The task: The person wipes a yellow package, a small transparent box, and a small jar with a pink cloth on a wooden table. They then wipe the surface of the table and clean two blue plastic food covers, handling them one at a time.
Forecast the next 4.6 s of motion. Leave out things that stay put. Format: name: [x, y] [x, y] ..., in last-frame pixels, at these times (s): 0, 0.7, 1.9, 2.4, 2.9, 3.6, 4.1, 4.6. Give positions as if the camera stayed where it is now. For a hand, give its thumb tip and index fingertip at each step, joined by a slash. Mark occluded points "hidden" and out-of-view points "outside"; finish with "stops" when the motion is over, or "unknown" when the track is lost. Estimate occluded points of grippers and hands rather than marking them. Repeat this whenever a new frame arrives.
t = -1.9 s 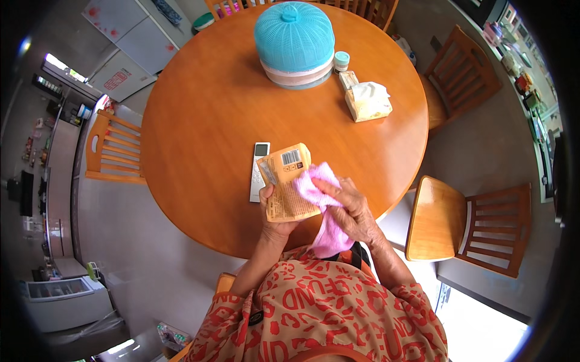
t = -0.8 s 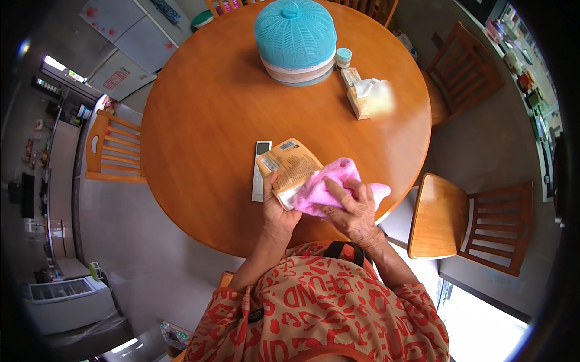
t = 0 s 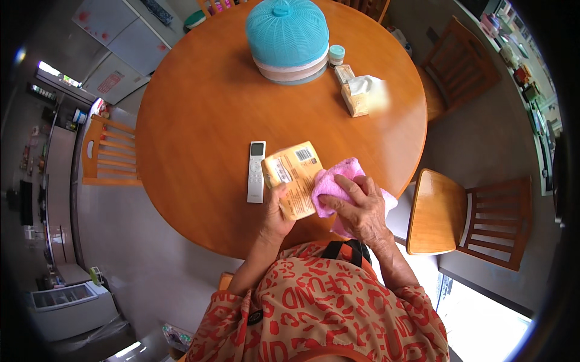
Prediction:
pink cloth: [343, 188] [347, 181] [334, 207] [372, 190] [393, 170] [402, 154] stops
yellow tissue pack: [294, 179] [315, 206] [304, 184] [301, 145] [299, 117] stops
left hand: [280, 184]/[289, 167] [320, 218]/[317, 189] [301, 185]/[298, 172] [307, 160]/[291, 137] [311, 130]/[299, 108] [360, 90]/[353, 81] [357, 103]/[356, 95] [355, 99]/[358, 93]
right hand: [339, 213]/[327, 199] [345, 198]/[329, 180] [330, 206]/[320, 189] [367, 186]/[363, 170] [391, 164]/[387, 150] [399, 153]/[396, 137] stops

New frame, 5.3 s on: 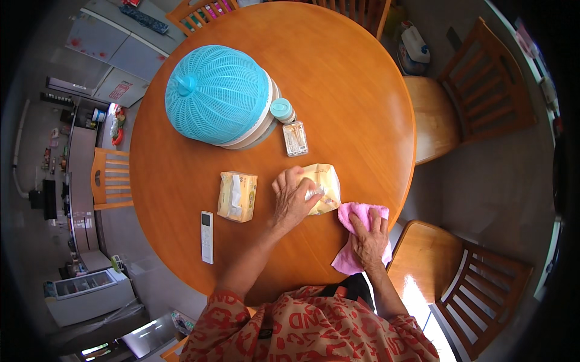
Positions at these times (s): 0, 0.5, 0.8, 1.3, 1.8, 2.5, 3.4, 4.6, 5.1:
pink cloth: [359, 235] [358, 234] [356, 233] [299, 252] [278, 260] [235, 287] [230, 288] [217, 308] [248, 285]
yellow tissue pack: [316, 189] [316, 182] [312, 183] [288, 223] [267, 258] [229, 280] [211, 264] [214, 280] [209, 303]
left hand: [317, 193]/[312, 187] [329, 208]/[320, 181] [323, 201]/[311, 179] [278, 229]/[281, 199] [253, 249]/[276, 230] [212, 265]/[243, 249] [205, 258]/[220, 248] [240, 309]/[217, 276] [207, 309]/[211, 263]
right hand: [354, 233]/[352, 215] [354, 232]/[352, 214] [354, 228]/[351, 212] [303, 264]/[289, 249] [275, 251]/[266, 229] [231, 282]/[226, 264] [238, 299]/[216, 289] [237, 320]/[206, 316] [250, 279]/[230, 265]

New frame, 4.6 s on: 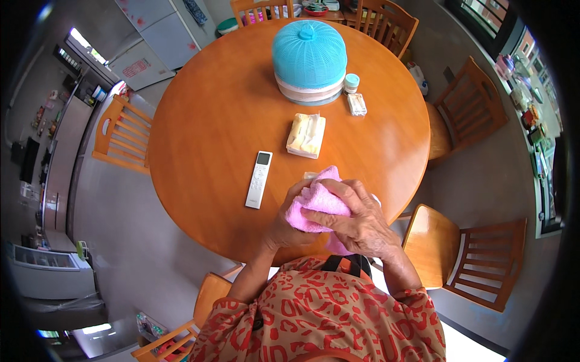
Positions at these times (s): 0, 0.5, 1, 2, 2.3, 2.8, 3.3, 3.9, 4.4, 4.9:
pink cloth: [321, 205] [348, 185] [338, 225] [343, 205] [333, 203] [334, 199] [327, 199] [323, 207] [326, 212] [354, 206]
yellow tissue pack: [310, 181] [300, 209] [295, 198] [288, 181] [290, 183] [304, 196] [310, 206] [308, 203] [301, 203] [310, 149]
left hand: [322, 230]/[312, 178] [297, 217]/[299, 171] [277, 196]/[297, 172] [263, 177]/[285, 162] [267, 180]/[288, 165] [290, 189]/[315, 176] [294, 189]/[323, 182] [287, 186]/[322, 180] [281, 187]/[306, 178] [325, 155]/[305, 120]
right hand: [334, 229]/[307, 215] [346, 181]/[339, 156] [329, 213]/[319, 193] [332, 229]/[325, 208] [329, 226]/[317, 212] [341, 221]/[320, 205] [330, 224]/[311, 210] [331, 232]/[308, 217] [325, 211]/[317, 183] [354, 201]/[347, 184]

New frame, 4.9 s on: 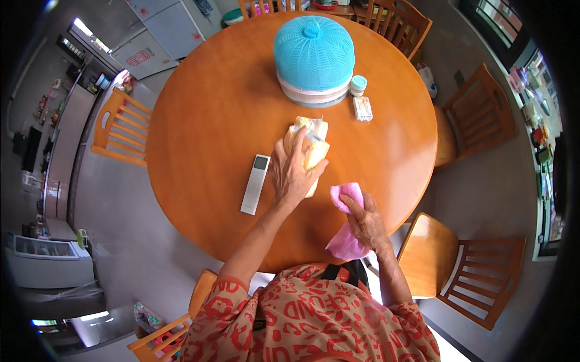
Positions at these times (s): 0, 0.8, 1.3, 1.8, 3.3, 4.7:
pink cloth: [350, 219] [353, 202] [367, 176] [342, 195] [416, 162] [394, 176]
yellow tissue pack: [306, 157] [304, 137] stops
white remote control: [255, 184] [255, 184] [255, 184] [253, 180] [281, 178] [281, 178]
small transparent box: [362, 109] [362, 109] [362, 109] [362, 109] [356, 107] [375, 183]
left hand: [322, 164]/[302, 127] [320, 145]/[299, 111] [306, 162]/[286, 133] [261, 196]/[241, 184] [361, 119]/[337, 112] [357, 170]/[360, 167]
right hand: [350, 214]/[344, 196] [342, 202]/[335, 187] [359, 165]/[355, 149] [318, 194]/[323, 170] [410, 161]/[405, 145] [400, 165]/[395, 154]

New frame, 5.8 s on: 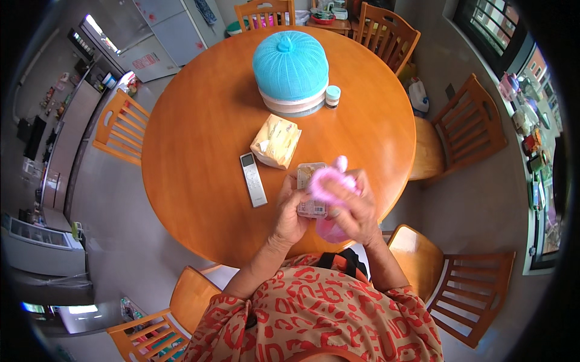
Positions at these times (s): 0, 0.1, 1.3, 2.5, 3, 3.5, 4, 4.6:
pink cloth: [332, 194] [326, 195] [331, 182] [331, 188] [338, 196] [344, 196] [323, 208] [318, 195]
small transparent box: [311, 190] [311, 189] [313, 187] [308, 188] [307, 195] [307, 189] [297, 180] [298, 177]
left hand: [301, 183]/[308, 167] [299, 183]/[305, 166] [291, 175]/[304, 159] [300, 185]/[298, 162] [322, 211]/[310, 184] [315, 206]/[304, 175] [276, 175]/[302, 161] [291, 172]/[291, 155]
right hand: [330, 203]/[328, 177] [322, 207]/[315, 188] [325, 184]/[320, 161] [330, 196]/[321, 175] [338, 199]/[326, 178] [343, 187]/[335, 169] [316, 197]/[317, 170] [318, 207]/[311, 180]

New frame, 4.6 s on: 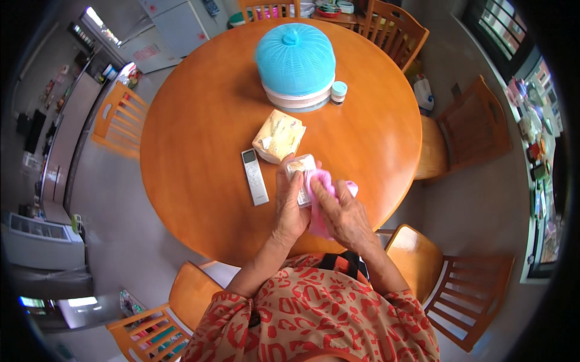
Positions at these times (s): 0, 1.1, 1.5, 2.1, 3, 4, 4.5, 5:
pink cloth: [323, 197] [323, 212] [310, 208] [316, 202] [314, 198] [331, 209] [328, 207] [331, 247]
small transparent box: [303, 179] [295, 184] [290, 181] [286, 176] [291, 183] [300, 212] [277, 206] [273, 211]
left hand: [295, 172]/[294, 154] [264, 171]/[290, 161] [275, 167]/[280, 160] [266, 168]/[288, 157] [276, 175]/[294, 166] [299, 212]/[303, 175] [269, 196]/[274, 186] [260, 200]/[270, 193]
right hand: [322, 209]/[316, 182] [325, 231]/[306, 213] [313, 222]/[289, 207] [314, 207]/[300, 193] [321, 207]/[307, 190] [335, 202]/[316, 186] [321, 224]/[324, 192] [334, 249]/[322, 242]

